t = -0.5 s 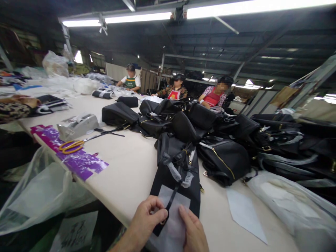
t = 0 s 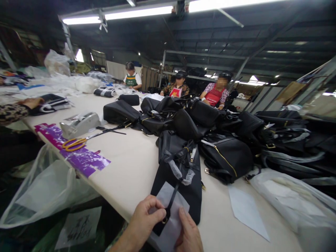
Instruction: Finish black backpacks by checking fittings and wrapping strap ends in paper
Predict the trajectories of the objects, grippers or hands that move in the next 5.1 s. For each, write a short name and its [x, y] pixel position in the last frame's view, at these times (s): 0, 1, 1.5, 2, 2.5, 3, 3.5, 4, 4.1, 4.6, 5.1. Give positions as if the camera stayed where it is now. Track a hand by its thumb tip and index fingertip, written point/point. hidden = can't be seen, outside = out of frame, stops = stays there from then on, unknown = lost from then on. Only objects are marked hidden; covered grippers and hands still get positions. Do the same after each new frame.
thin black backpack strap: [170, 206] [167, 207] [166, 209] [167, 207] [170, 207] [168, 208] [167, 207] [167, 207] [167, 207] [163, 203] [163, 204]
left hand: [165, 211]/[163, 215] [162, 211]/[160, 193] [165, 216]/[172, 199] [164, 212]/[170, 199] [165, 219]/[172, 200] [166, 218]/[170, 198] [162, 222]/[169, 199] [164, 224]/[172, 196] [164, 222]/[171, 195] [159, 215]/[163, 203] [161, 215]/[163, 203]
right hand: [179, 207]/[170, 205] [181, 202]/[171, 202] [175, 196]/[172, 193] [178, 195]/[177, 194] [181, 195]/[181, 192] [177, 199]/[179, 191] [177, 200]/[178, 193] [171, 194]/[173, 197] [171, 194]/[173, 193] [173, 191]/[173, 188] [171, 194]/[174, 186]

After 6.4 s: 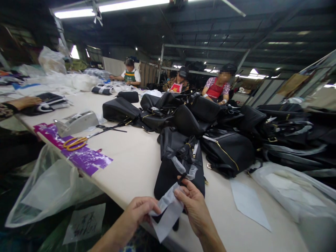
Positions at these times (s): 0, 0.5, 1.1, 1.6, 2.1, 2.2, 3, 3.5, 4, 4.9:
thin black backpack strap: [168, 201] [167, 199] [167, 203] [167, 202] [167, 203] [167, 204] [169, 205] [169, 206] [171, 208] [169, 210]
left hand: [156, 203]/[158, 216] [155, 211]/[155, 208] [144, 223]/[149, 229] [166, 204]/[167, 207] [165, 203]/[165, 206] [166, 204]/[164, 205] [168, 216]/[166, 206] [167, 214]/[165, 205] [170, 215]/[166, 206] [169, 224]/[172, 211]
right hand: [175, 188]/[177, 177] [174, 188]/[177, 178] [173, 188]/[176, 179] [174, 188]/[176, 179] [169, 194]/[174, 179] [171, 194]/[173, 179] [173, 199]/[175, 183] [186, 194]/[180, 190] [169, 209]/[162, 209] [170, 194]/[166, 194]

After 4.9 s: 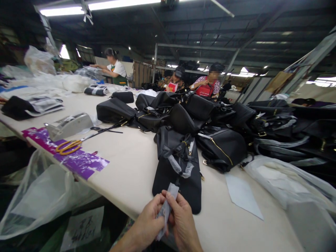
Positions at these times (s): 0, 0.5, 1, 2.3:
translucent white wrapping paper: [167, 209] [166, 211] [169, 201] [165, 203]
thin black backpack strap: [167, 207] [168, 207] [171, 196] [168, 195]
left hand: [167, 221]/[170, 208] [172, 213]/[170, 213] [170, 198]/[166, 191] [170, 197]/[171, 189]
right hand: [167, 192]/[164, 192] [174, 189]/[165, 194] stops

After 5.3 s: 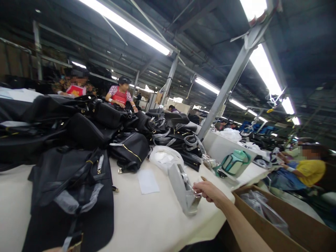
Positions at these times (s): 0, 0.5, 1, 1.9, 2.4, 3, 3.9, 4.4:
small piece of clear tape: [197, 191] [205, 179] [133, 237] outside outside outside outside outside
right hand: [193, 184]/[195, 190] [200, 189]/[204, 192] [131, 246]/outside outside outside outside outside outside

